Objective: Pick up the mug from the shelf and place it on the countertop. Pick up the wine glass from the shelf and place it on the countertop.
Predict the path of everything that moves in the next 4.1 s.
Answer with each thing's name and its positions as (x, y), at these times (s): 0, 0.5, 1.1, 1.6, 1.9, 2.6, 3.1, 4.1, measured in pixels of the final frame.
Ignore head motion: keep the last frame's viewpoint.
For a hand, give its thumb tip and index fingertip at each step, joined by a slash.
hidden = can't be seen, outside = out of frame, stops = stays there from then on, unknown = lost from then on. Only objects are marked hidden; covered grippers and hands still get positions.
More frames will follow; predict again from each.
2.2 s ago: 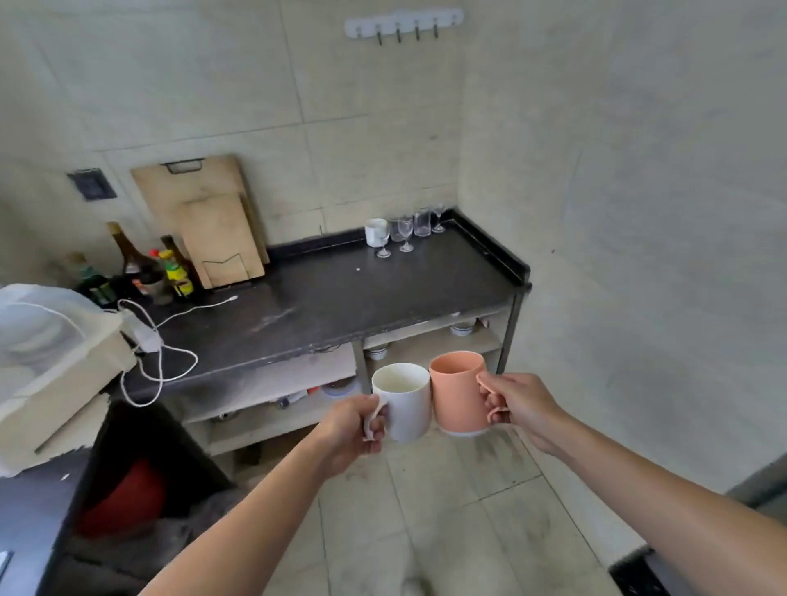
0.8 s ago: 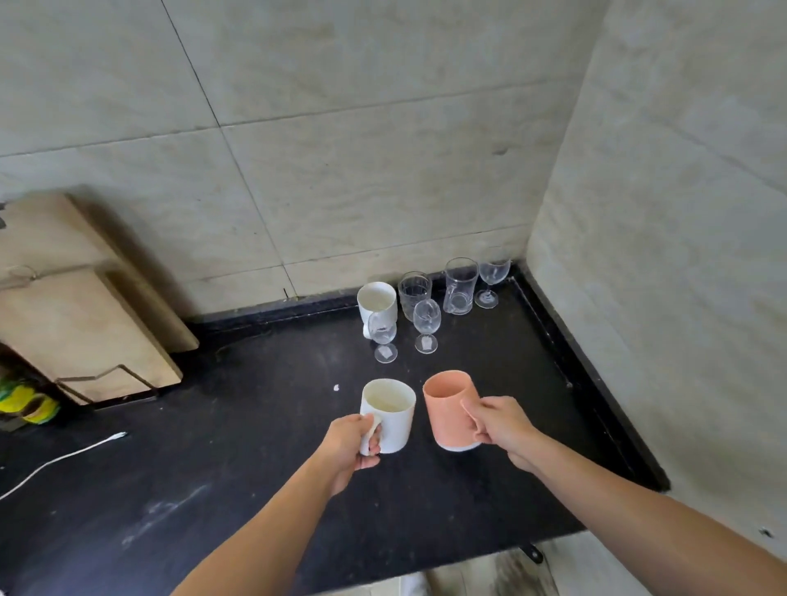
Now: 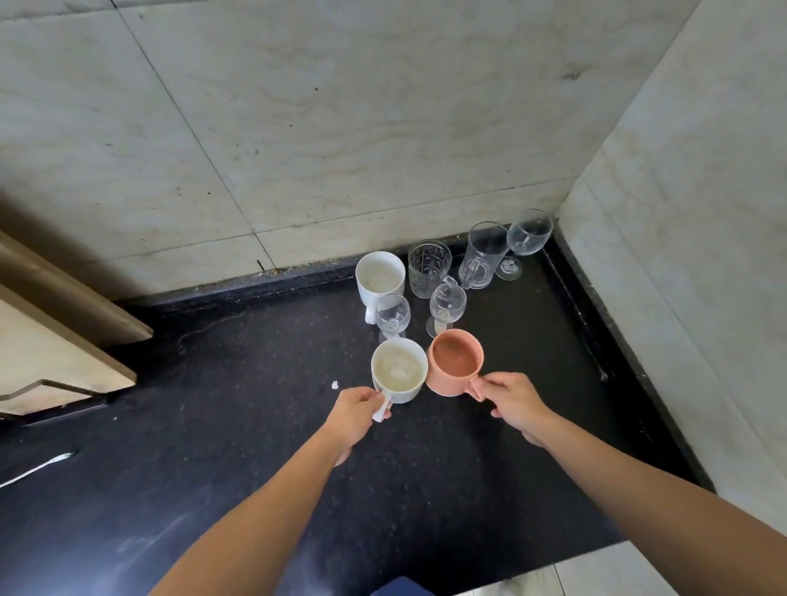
left hand: (380, 397)/(390, 409) (351, 458)/(357, 458) outside unknown
right hand: (474, 380)/(470, 392) (459, 384)/(457, 378) outside unknown

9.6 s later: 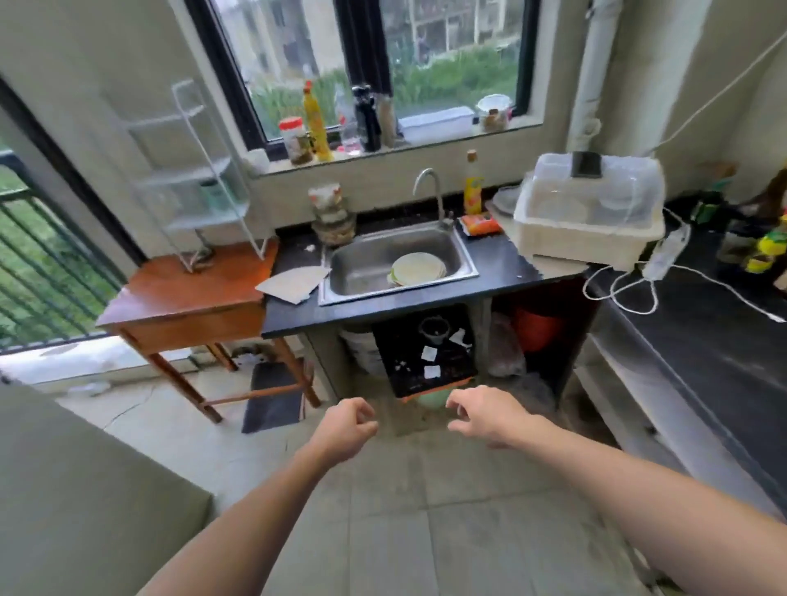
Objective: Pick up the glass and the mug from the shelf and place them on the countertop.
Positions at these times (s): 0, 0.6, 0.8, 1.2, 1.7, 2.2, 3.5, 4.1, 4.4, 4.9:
ribbed clear glass mug: hidden hidden hidden (191, 208) (191, 208) (191, 208) (172, 225) (249, 267) (316, 306) (461, 392)
mint green mug: (218, 195) (218, 195) (218, 195) (218, 195) (218, 195) (219, 202) (202, 219) (260, 269) (324, 317) (475, 435)
left hand: (377, 425)/(374, 420) (204, 372)/(203, 370) (179, 329)/(178, 329) (159, 288)/(160, 289) (134, 241)/(135, 243) (158, 228)/(161, 229) (152, 217)/(148, 226) (231, 254)/(215, 259) (302, 288)/(277, 291) (447, 364)/(418, 361)
right hand: (446, 422)/(444, 403) (258, 349)/(259, 340) (228, 304)/(227, 295) (199, 261)/(203, 260) (183, 221)/(193, 219) (191, 202)/(194, 206) (203, 212)/(199, 227) (259, 263)/(245, 279) (322, 315)/(302, 332) (476, 450)/(439, 464)

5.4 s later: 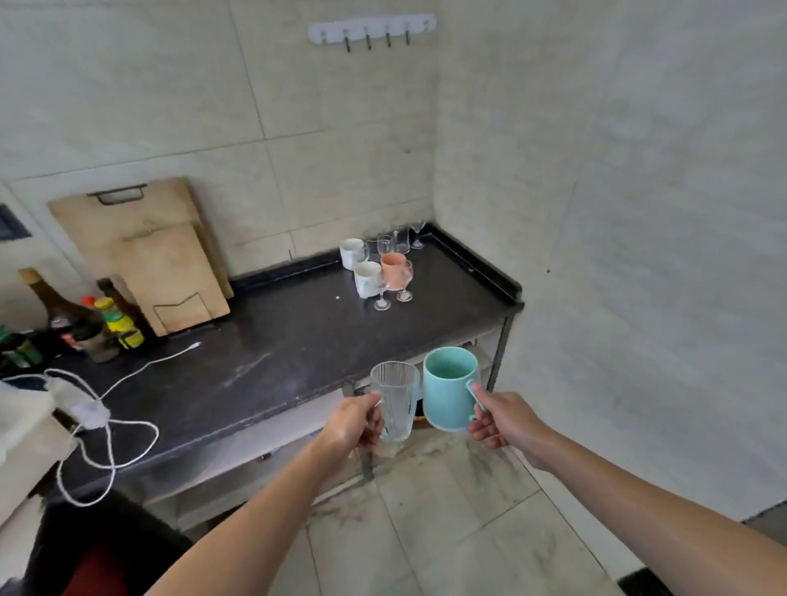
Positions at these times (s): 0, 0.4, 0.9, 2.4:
ribbed clear glass mug: (395, 401) (447, 319) (440, 263) (419, 259)
mint green mug: (450, 388) (488, 308) (470, 255) (441, 242)
left hand: (377, 395)/(373, 420) (434, 313)/(432, 325) (430, 260)/(436, 268) (426, 266)/(427, 268)
right hand: (472, 383)/(480, 418) (504, 308)/(507, 332) (479, 258)/(483, 274) (448, 259)/(447, 265)

